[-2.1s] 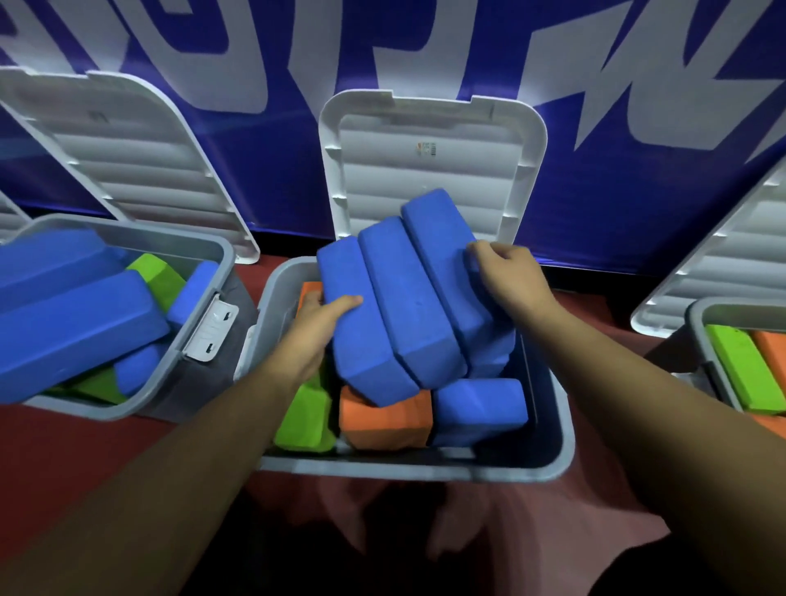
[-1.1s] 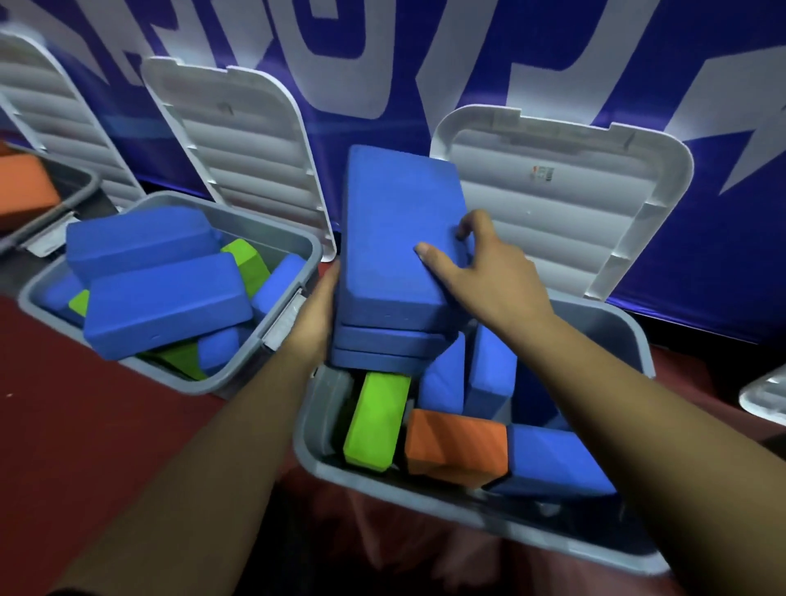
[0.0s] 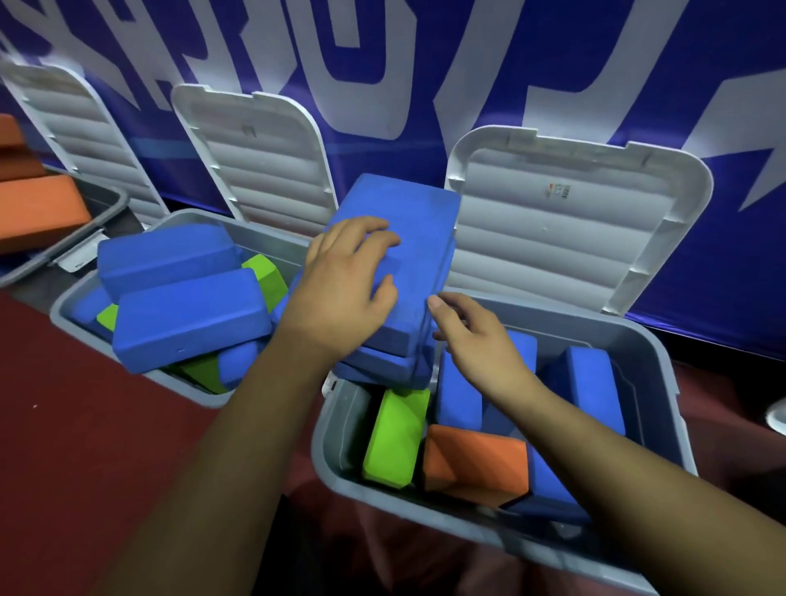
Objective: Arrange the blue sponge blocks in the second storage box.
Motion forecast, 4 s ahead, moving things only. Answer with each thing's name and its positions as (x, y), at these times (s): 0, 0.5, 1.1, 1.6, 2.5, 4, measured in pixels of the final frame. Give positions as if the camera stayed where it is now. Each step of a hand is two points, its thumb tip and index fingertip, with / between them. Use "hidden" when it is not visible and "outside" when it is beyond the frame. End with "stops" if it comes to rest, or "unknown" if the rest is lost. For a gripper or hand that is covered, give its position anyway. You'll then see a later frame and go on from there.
blue sponge block: (393, 258) (393, 274) stops
orange sponge block: (476, 465) (476, 465) (478, 462) (496, 463) (486, 490) (514, 476)
blue sponge block: (459, 393) (459, 393) (459, 393) (459, 393) (489, 403) (479, 358)
left hand: (382, 279)/(388, 246) (510, 404)/(517, 392) (461, 430)/(448, 393) (467, 397)/(462, 398) (502, 382)/(494, 380) (486, 382)/(483, 346)
right hand: (428, 298)/(432, 292) (505, 407)/(512, 403) (505, 491)/(506, 430) (534, 489)/(515, 423) (499, 503)/(495, 462) (501, 405)/(507, 393)

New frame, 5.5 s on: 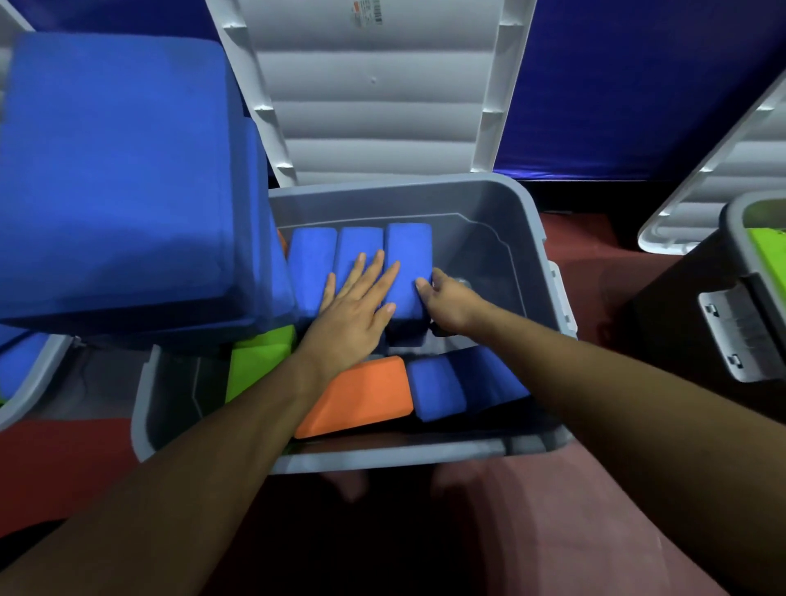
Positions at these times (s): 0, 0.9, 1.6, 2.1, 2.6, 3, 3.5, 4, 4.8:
orange sponge block: (359, 397) (359, 397) (359, 397) (359, 397) (352, 391) (376, 344) (375, 364) (344, 360) (310, 375)
green sponge block: (258, 364) (258, 364) (258, 364) (258, 364) (258, 364) (258, 364) (265, 385) (280, 383) (282, 375)
blue sponge block: (467, 382) (474, 343) (464, 276) (458, 263) (446, 262) stops
left hand: (388, 303)/(396, 264) (389, 301)/(401, 267) (389, 302)/(401, 268) (376, 340)/(376, 308) (355, 426)/(361, 339) (409, 369)/(356, 319) (308, 364)/(302, 374) (287, 399)/(277, 350) (321, 422)/(272, 354)
right hand: (417, 277)/(424, 290) (472, 327)/(452, 295) (444, 283)/(497, 236) (430, 278)/(437, 265) (389, 419)/(380, 358) (411, 328)/(407, 303) (377, 296)/(410, 291) (322, 265)/(348, 259) (312, 346)/(346, 334)

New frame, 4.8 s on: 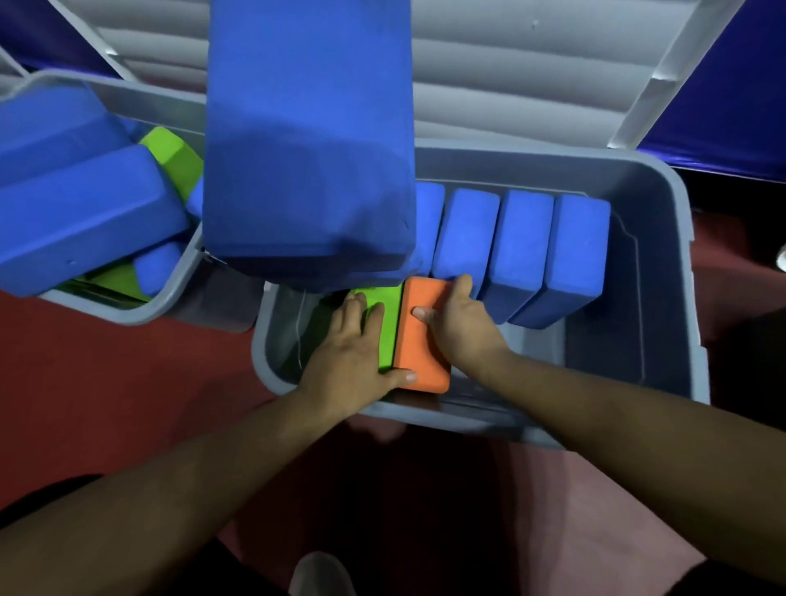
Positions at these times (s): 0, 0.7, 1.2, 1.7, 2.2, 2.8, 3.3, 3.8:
blue sponge block: (309, 129) (321, 116) outside (556, 310) (558, 332) (563, 322) (565, 324) (519, 334)
orange sponge block: (424, 334) (436, 348) stops
left hand: (413, 377)/(374, 304) (299, 175)/(265, 93) outside/(375, 62) (617, 292)/(558, 221) (568, 249)/(566, 268) (546, 197)/(563, 228) (422, 352)/(428, 284) (429, 354)/(437, 286)
right hand: (417, 305)/(449, 299) (394, 76)/(416, 166) outside (627, 173)/(598, 195) (619, 205)/(630, 272) (594, 228)/(563, 232) (607, 236)/(571, 253) (522, 267)/(530, 280)

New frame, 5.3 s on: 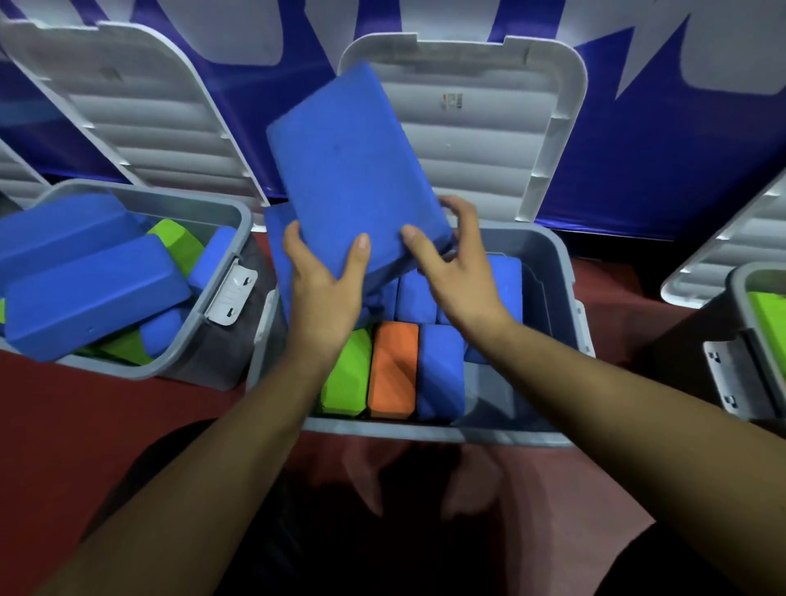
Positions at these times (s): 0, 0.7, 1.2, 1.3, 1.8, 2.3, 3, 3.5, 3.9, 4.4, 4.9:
blue sponge block: (356, 178) (523, 324) (519, 334) (519, 334) (495, 373) (469, 373) stops
blue sponge block: (285, 252) (285, 252) (285, 252) (285, 252) (285, 252) (285, 252) (320, 264) (345, 264) (454, 223) (594, 345) (524, 375)
left hand: (362, 239)/(303, 221) (452, 387)/(430, 323) (443, 388)/(427, 322) (445, 389)/(425, 322) (442, 390)/(423, 324) (428, 388)/(415, 326) (328, 295)/(272, 288) (343, 297)/(326, 288) (430, 285)/(419, 272) (475, 381)/(452, 316) (448, 359)/(432, 308)
right hand: (403, 232)/(427, 209) (503, 242)/(532, 255) (503, 241)/(530, 255) (504, 245)/(531, 258) (467, 316)/(487, 306) (460, 360)/(487, 344) (364, 314)/(370, 321) (390, 313)/(390, 298) (473, 250)/(522, 221) (554, 268)/(577, 255) (499, 348)/(537, 316)

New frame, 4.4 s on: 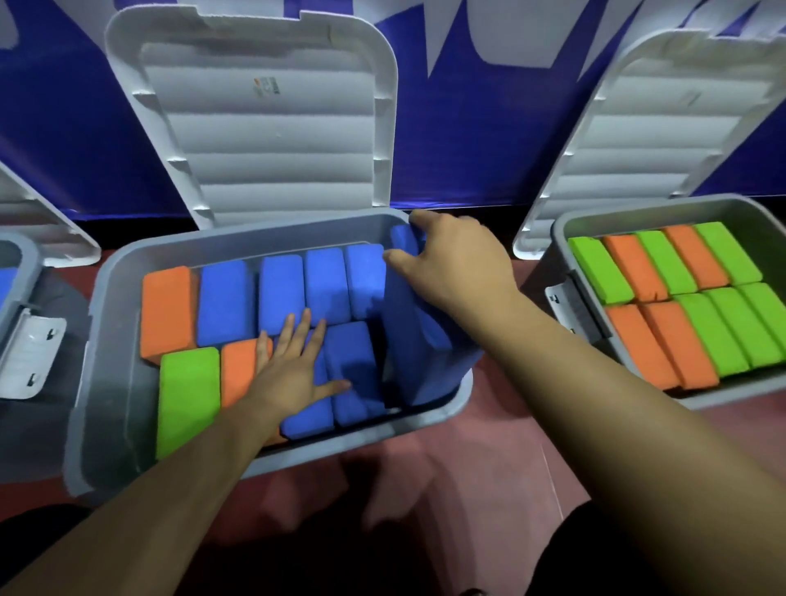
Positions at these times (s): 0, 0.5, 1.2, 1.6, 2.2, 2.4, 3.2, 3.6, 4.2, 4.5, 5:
blue sponge block: (307, 399) (307, 399) (307, 399) (307, 399) (307, 399) (307, 399) (301, 384) (304, 396) (306, 387) stops
blue sponge block: (426, 322) (394, 363) (390, 360) (390, 360) (403, 365) (402, 368) (400, 352) stops
blue sponge block: (366, 280) (366, 280) (366, 280) (366, 280) (383, 271) stops
orange sponge block: (168, 312) (168, 312) (168, 312) (168, 312) (168, 312) (168, 312) (170, 303) (187, 304) stops
left hand: (350, 381)/(322, 317) (321, 365)/(298, 313) (337, 362)/(314, 300) (335, 362)/(320, 301) (349, 364)/(324, 292) (309, 357)/(298, 287) (229, 382)/(222, 306) (235, 378)/(245, 308) (182, 387)/(186, 310) (173, 383)/(188, 313) outside
right hand: (392, 250)/(414, 232) (373, 339)/(404, 298) (360, 343)/(392, 287) (389, 352)/(383, 283) (357, 361)/(355, 293) (360, 361)/(354, 296) (310, 374)/(299, 306) (261, 379)/(259, 305) (250, 383)/(250, 319) (249, 382)/(249, 319) outside

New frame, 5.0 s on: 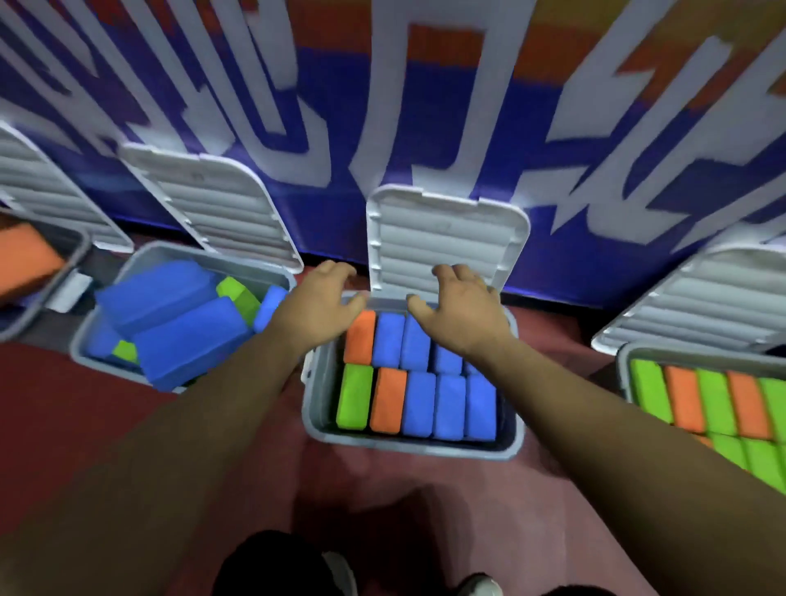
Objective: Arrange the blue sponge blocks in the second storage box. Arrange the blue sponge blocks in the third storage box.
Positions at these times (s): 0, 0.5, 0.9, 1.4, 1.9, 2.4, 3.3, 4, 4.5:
blue sponge block: (192, 343) (192, 343) (192, 343) (192, 343) (192, 343) (192, 343) (193, 340) (230, 305) (280, 348)

